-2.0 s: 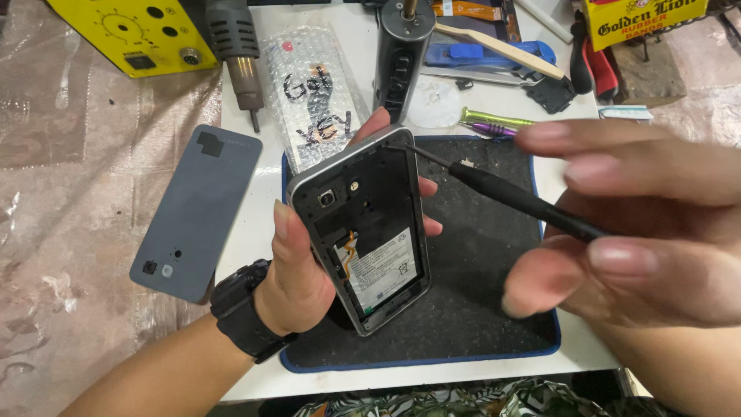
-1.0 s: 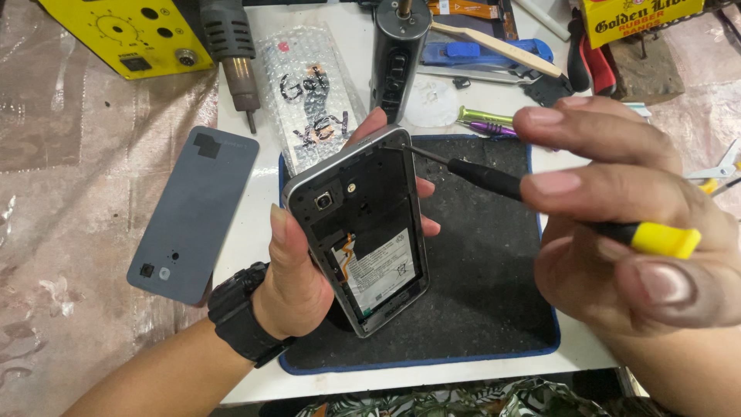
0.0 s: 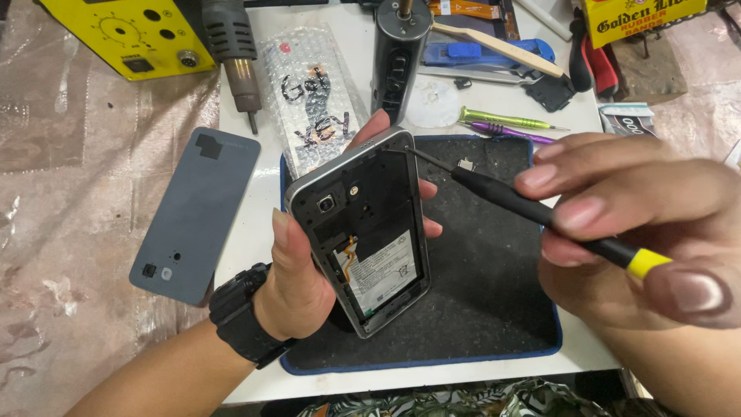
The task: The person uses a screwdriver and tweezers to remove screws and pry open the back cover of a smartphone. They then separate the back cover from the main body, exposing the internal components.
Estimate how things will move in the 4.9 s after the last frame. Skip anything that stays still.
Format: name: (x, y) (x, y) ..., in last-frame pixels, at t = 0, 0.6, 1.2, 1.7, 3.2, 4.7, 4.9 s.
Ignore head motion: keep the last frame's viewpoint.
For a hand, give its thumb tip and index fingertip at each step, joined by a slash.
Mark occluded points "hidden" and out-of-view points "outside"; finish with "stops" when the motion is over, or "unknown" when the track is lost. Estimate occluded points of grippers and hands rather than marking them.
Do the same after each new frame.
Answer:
smartphone with exposed back: (362, 231) (362, 229) (357, 225) (359, 225) (370, 255) (387, 292) (390, 299)
black screwdriver with yellow cap: (533, 211) (528, 199) (561, 138) (429, 164) hidden hidden hidden
left hand: (272, 227)/(381, 126) (271, 222)/(377, 121) (265, 204)/(376, 131) (271, 157)/(397, 140) (281, 273)/(422, 183) (294, 361)/(452, 236) (305, 378)/(450, 234)
right hand: (516, 240)/(631, 265) (524, 237)/(627, 236) (549, 149)/(574, 104) (454, 167)/(446, 161) (447, 240)/(455, 187) (426, 301)/(464, 220) (439, 308)/(447, 230)

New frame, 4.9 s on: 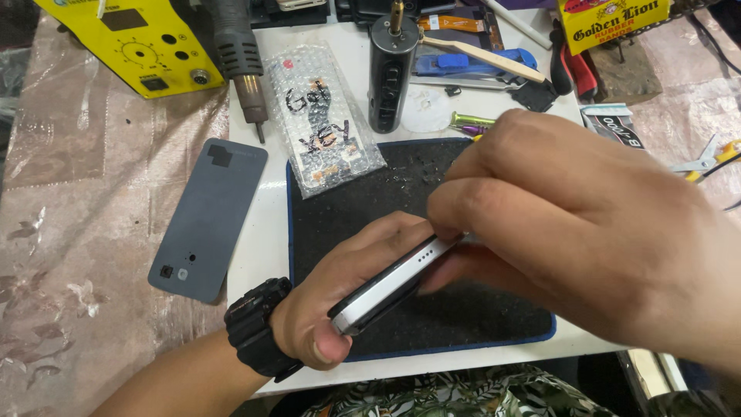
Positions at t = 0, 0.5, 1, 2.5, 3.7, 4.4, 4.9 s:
smartphone with exposed back: (391, 285) (388, 278) (387, 281) (401, 282) (361, 255) (371, 271) (366, 278)
left hand: (317, 345)/(446, 229) (314, 335)/(445, 239) (312, 338)/(447, 234) (321, 339)/(451, 241) (266, 288)/(411, 225) (295, 333)/(405, 177) (296, 335)/(416, 213)
right hand: (436, 291)/(440, 218) (453, 258)/(456, 213) (436, 261)/(470, 218) (464, 265)/(476, 225) (423, 268)/(437, 185) (417, 266)/(442, 219) (410, 275)/(428, 232)

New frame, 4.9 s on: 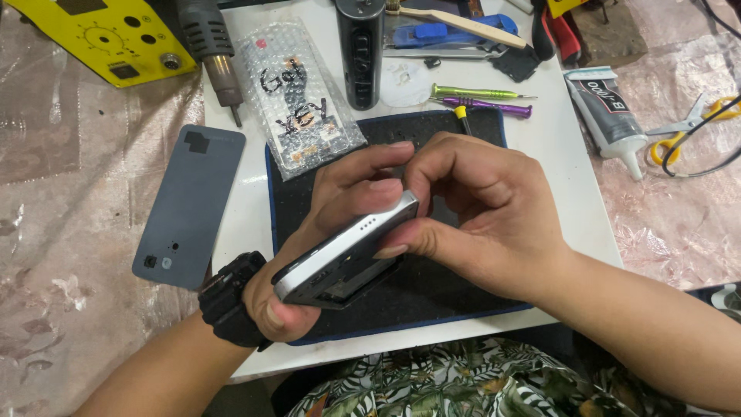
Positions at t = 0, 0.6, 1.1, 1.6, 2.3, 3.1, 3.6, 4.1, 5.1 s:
smartphone with exposed back: (347, 255) (321, 245) (348, 241) (366, 222) (363, 222) (366, 215) (391, 250) (397, 258) (391, 264)
left hand: (269, 310)/(397, 188) (228, 212)/(333, 217) (267, 271)/(377, 159) (333, 312)/(344, 126) (330, 288)/(350, 126) (326, 273)/(349, 164) (385, 343)/(366, 239) (391, 354)/(377, 259) (389, 354)/(383, 257)
right hand: (394, 250)/(411, 207) (369, 318)/(402, 245) (391, 234)/(403, 190) (364, 323)/(372, 143) (368, 322)/(388, 146) (368, 311)/(403, 138) (408, 344)/(386, 193) (414, 351)/(399, 194) (418, 363)/(392, 195)

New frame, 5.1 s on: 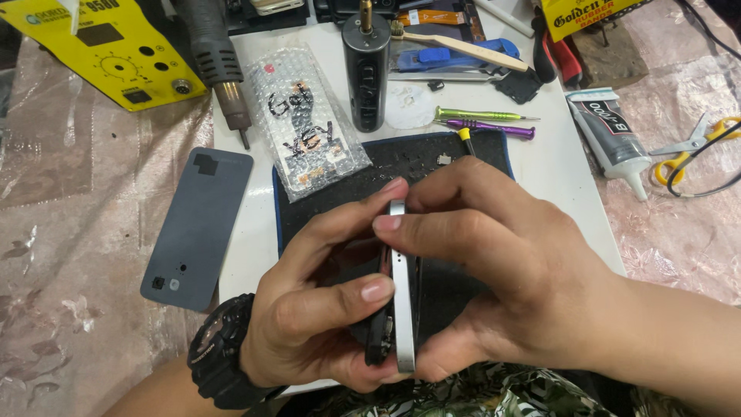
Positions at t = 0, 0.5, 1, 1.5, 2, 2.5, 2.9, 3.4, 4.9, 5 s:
smartphone with exposed back: (397, 290) (397, 290) (374, 267) (358, 267) (356, 257) (361, 262) (363, 262) (353, 247) (326, 287) (331, 291)
left hand: (396, 380)/(390, 284) (390, 379)/(388, 286) (338, 354)/(348, 256) (280, 308)/(315, 229) (260, 252)/(288, 202) (263, 251)/(290, 219) (268, 234)/(301, 198) (376, 320)/(261, 140) (342, 325)/(316, 168) (350, 316)/(321, 174)
right hand: (426, 390)/(398, 221) (422, 391)/(397, 218) (436, 223)/(411, 161) (402, 277)/(399, 228) (403, 291)/(418, 236) (401, 298)/(412, 242) (393, 302)/(411, 243) (380, 351)/(389, 233) (539, 178)/(522, 164) (566, 129)/(557, 114)

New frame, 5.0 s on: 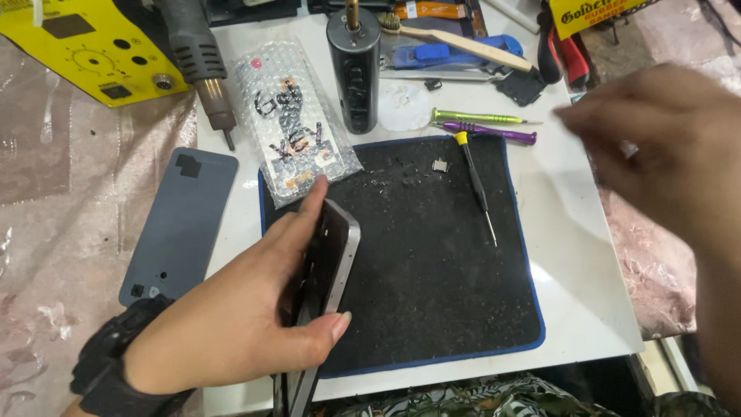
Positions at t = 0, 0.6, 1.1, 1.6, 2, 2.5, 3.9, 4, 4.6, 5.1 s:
smartphone with exposed back: (320, 299) (324, 292) (332, 296) (333, 296) (337, 297) (339, 297) (344, 301) (344, 301) (343, 300) (351, 304)
curved metal tweezers: (438, 74) (438, 74) (448, 77) (554, 47) (603, 202) (473, 225) (453, 229) (454, 227) (461, 226) (474, 245)
left hand: (338, 326)/(312, 175) (349, 301)/(326, 186) (355, 304)/(331, 187) (359, 305)/(332, 189) (364, 307)/(333, 187) (366, 309)/(333, 188) (373, 316)/(332, 192) (374, 318)/(332, 190) (369, 322)/(331, 190) (386, 340)/(357, 186)
right hand: (570, 133)/(561, 116) (499, 89)/(480, 72) (499, 84)/(505, 69) (615, 23)/(612, 17) (668, 190)/(624, 182) (504, 234)/(494, 206) (477, 250)/(480, 226) (472, 248)/(478, 226) (481, 252)/(495, 223) (471, 273)/(500, 241)

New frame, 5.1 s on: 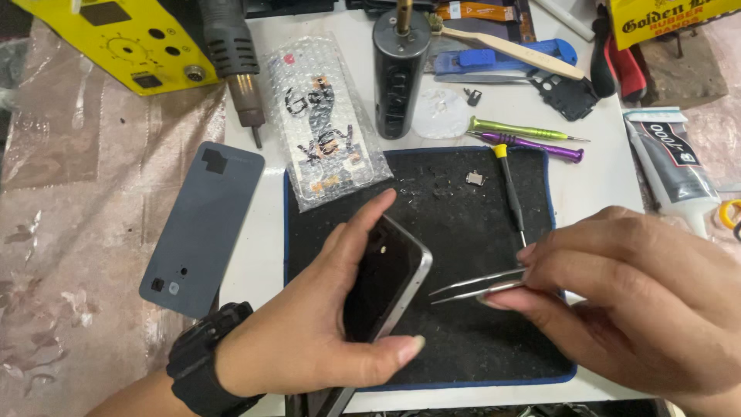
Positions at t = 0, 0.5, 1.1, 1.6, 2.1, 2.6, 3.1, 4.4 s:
smartphone with exposed back: (370, 315) (371, 316) (377, 319) (380, 321) (365, 319) (367, 291) (379, 277) (368, 286)
curved metal tweezers: (519, 279) (502, 309) (512, 321) (516, 323) (519, 309) (522, 294) (528, 325) (549, 316)
left hand: (404, 356)/(384, 193) (400, 356)/(386, 198) (409, 356)/(379, 200) (414, 353)/(387, 208) (404, 354)/(392, 201) (364, 346)/(379, 235) (370, 299)/(364, 269) (408, 321)/(433, 280)
right hand: (500, 295)/(537, 267) (508, 349)/(500, 317) (501, 343)/(505, 332) (499, 353)/(518, 346) (495, 334)/(474, 288) (461, 281)/(457, 252) (459, 297)/(462, 268) (559, 351)/(544, 329)

